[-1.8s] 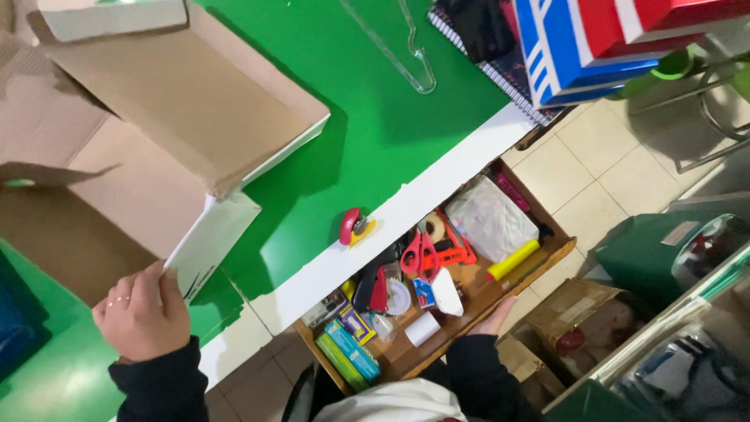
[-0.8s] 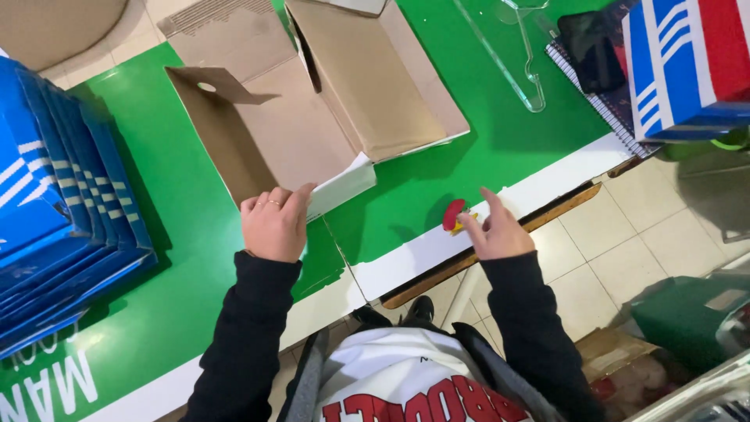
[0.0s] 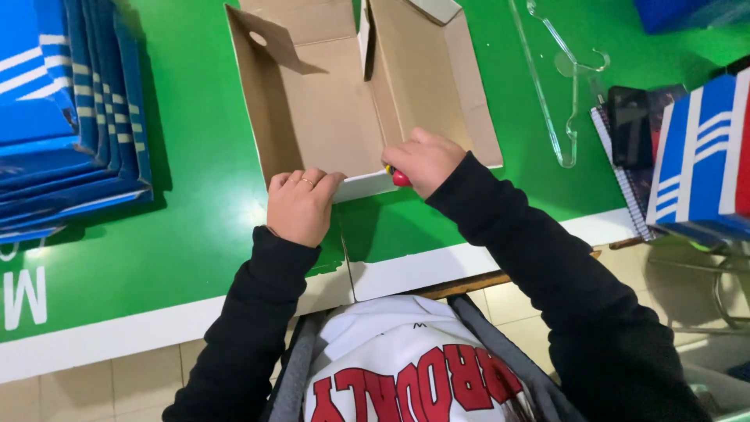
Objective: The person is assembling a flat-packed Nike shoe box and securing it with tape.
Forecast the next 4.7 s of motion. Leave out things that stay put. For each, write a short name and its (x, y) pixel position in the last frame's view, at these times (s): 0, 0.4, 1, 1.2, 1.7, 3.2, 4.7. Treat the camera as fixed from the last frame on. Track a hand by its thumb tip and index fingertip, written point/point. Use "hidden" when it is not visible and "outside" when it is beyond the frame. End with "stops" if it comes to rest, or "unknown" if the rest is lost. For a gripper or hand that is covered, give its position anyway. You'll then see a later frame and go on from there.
cardboard shoe box: (363, 94) (354, 115) (345, 149) (346, 147) (344, 151) (349, 151) (357, 115)
small red and yellow stapler: (398, 175) (389, 181) (393, 191) (394, 192) (393, 187) (401, 194) (395, 192)
left hand: (327, 190)/(342, 178) (362, 191)/(363, 187) (358, 197)/(354, 196) (357, 197)/(355, 196) (354, 197)/(351, 196) (359, 196)/(354, 195) (301, 219)/(296, 202)
right hand: (404, 170)/(392, 164) (388, 184)/(378, 174) (380, 225)/(381, 180) (377, 225)/(385, 184) (393, 196)/(369, 177) (384, 220)/(379, 183) (383, 201)/(389, 183)

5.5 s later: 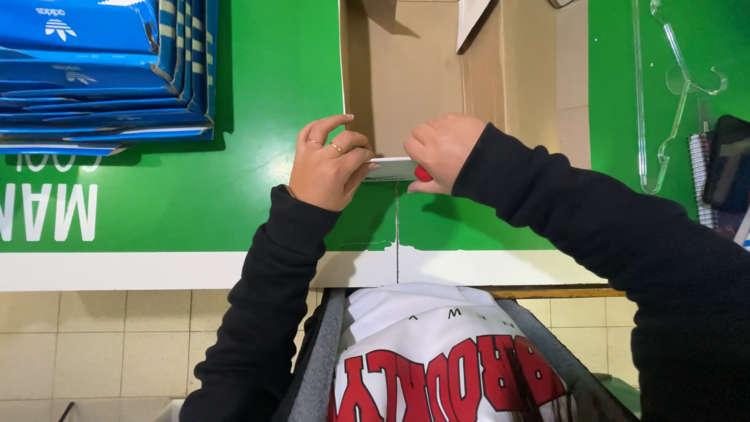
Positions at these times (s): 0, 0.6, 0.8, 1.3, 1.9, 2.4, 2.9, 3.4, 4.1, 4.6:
cardboard shoe box: (457, 76) (457, 78) (458, 80) (473, 74) (475, 75) (486, 81) (499, 77) (481, 86) (492, 86) (485, 89)
small red and yellow stapler: (423, 172) (411, 175) (407, 175) (397, 177) (434, 157) (471, 138) (577, 140) (544, 175) (461, 190) (453, 202)
left hand: (372, 163)/(369, 157) (368, 166)/(363, 160) (352, 165)/(354, 158) (382, 171)/(384, 159) (376, 178)/(378, 164) (367, 174)/(378, 160) (440, 170)/(444, 150) (451, 204)/(450, 192) (442, 215)/(441, 209) (438, 214)/(438, 206)
right hand: (413, 190)/(423, 154) (412, 170)/(422, 156) (413, 171)/(424, 157) (388, 197)/(397, 155) (385, 182)/(386, 147) (446, 170)/(464, 116) (577, 113)/(573, 105) (526, 209)/(523, 158) (469, 225)/(452, 174) (464, 223)/(454, 198)

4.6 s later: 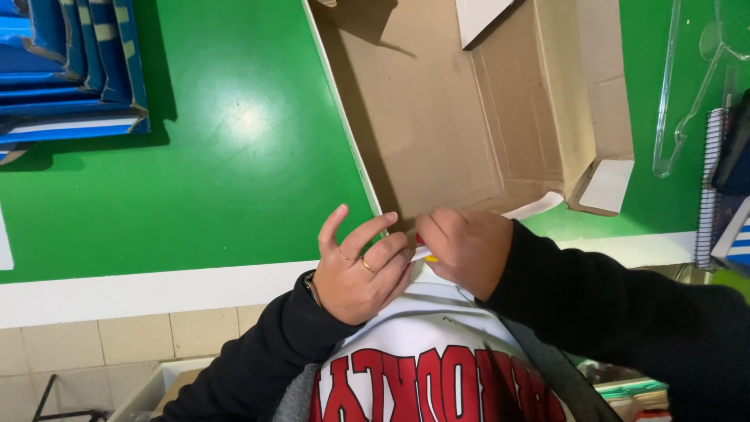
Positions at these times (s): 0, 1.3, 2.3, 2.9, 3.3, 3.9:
cardboard shoe box: (475, 111) (485, 115) (500, 104) (490, 94) (486, 106) (427, 83)
small red and yellow stapler: (427, 249) (527, 234) (700, 259) (656, 243) (654, 278) (654, 278)
left hand: (408, 259)/(409, 252) (408, 257)/(410, 252) (405, 250)/(403, 250) (431, 280)/(417, 254) (370, 207)/(376, 200) (229, 176)/(248, 144)
right hand: (437, 261)/(427, 233) (511, 227)/(497, 201) (603, 248)/(639, 209) (556, 222)/(559, 218) (524, 188)/(536, 204) (467, 204)/(449, 198)

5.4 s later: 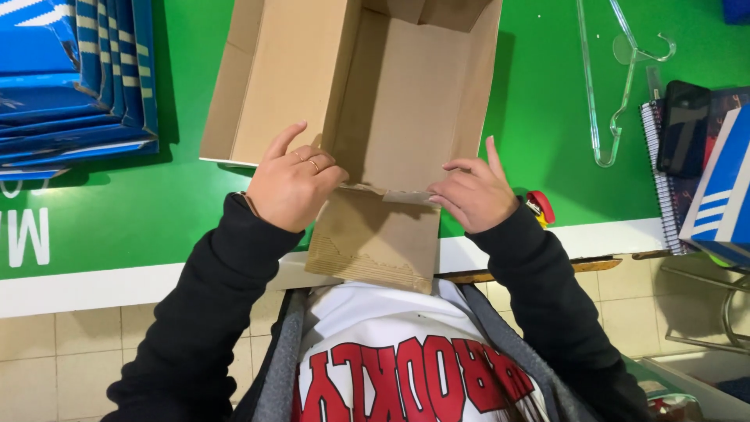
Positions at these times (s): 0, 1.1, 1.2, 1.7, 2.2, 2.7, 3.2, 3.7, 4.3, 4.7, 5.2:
left hand: (324, 178)/(338, 175) (401, 198)/(411, 178) (403, 199)/(412, 180) (399, 197)/(410, 187) (415, 211)/(417, 208) (430, 206)/(416, 208) (317, 206)/(338, 190) (340, 206)/(364, 204) (367, 199)/(363, 192) (369, 195)/(363, 191) (370, 201)/(367, 196)
right hand: (435, 202)/(433, 193) (444, 202)/(444, 194) (443, 202)/(442, 193) (415, 299)/(410, 250) (461, 222)/(457, 210) (453, 204)/(460, 201) (460, 219)/(460, 212) (449, 207)/(463, 204) (446, 205)/(469, 185) (446, 213)/(431, 197) (436, 222)/(451, 176)

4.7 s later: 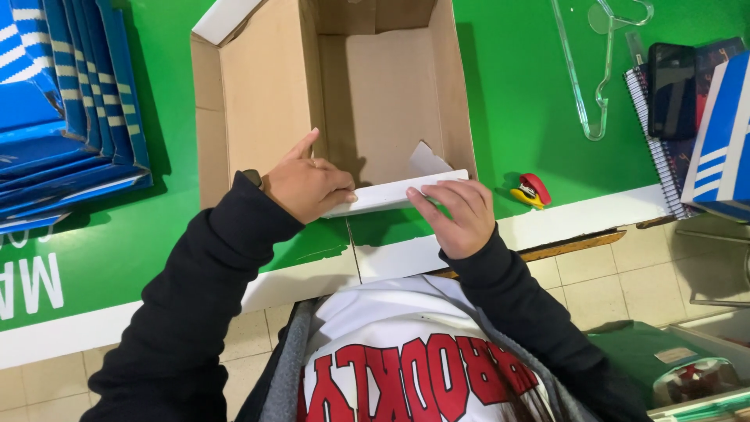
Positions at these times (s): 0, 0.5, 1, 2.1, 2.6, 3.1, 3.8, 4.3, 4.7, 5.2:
small red and yellow stapler: (531, 191) (531, 191) (531, 191) hidden (523, 189) (535, 171) (462, 214) (455, 217) (452, 219) (427, 219)
left hand: (350, 199)/(345, 195) (351, 204)/(349, 199) (356, 210)/(358, 201) (400, 208)/(398, 203) (402, 203)/(399, 203) (407, 202)/(403, 202) (413, 204)/(409, 204) (415, 205)/(410, 206) (415, 207)/(411, 205) (360, 207)/(361, 198)
right hand: (429, 208)/(411, 194) (421, 217)/(429, 169) (419, 212)/(418, 197) (490, 184)/(484, 177) (504, 202)/(532, 174) (505, 180)/(516, 158) (444, 237)/(466, 194) (441, 227)/(466, 201) (440, 224)/(459, 202) (440, 214)/(465, 203)

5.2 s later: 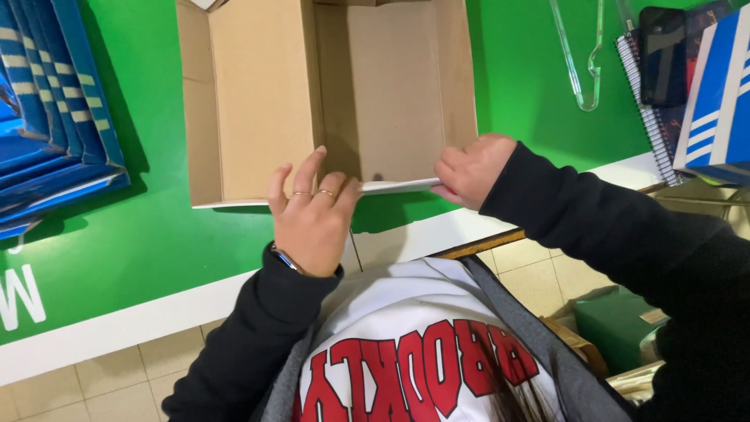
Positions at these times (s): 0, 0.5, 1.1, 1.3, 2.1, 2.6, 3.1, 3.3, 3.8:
small red and yellow stapler: (424, 195) (397, 196) (388, 196) (391, 196) (375, 198) (343, 201) (358, 200) (393, 158) (384, 159)
left hand: (353, 189)/(353, 180) (344, 193)/(350, 181) (344, 193)/(349, 181) (347, 192)/(351, 181) (323, 190)/(325, 192) (324, 194)/(327, 183) (322, 184)/(325, 180) (325, 190)/(326, 192) (327, 192)/(328, 192)
right hand: (435, 190)/(460, 176) (386, 206)/(402, 176) (383, 209)/(394, 177) (382, 210)/(395, 177) (366, 214)/(381, 181) (331, 211)/(342, 180) (361, 185)/(355, 174) (400, 177)/(380, 147) (369, 173)/(359, 154)

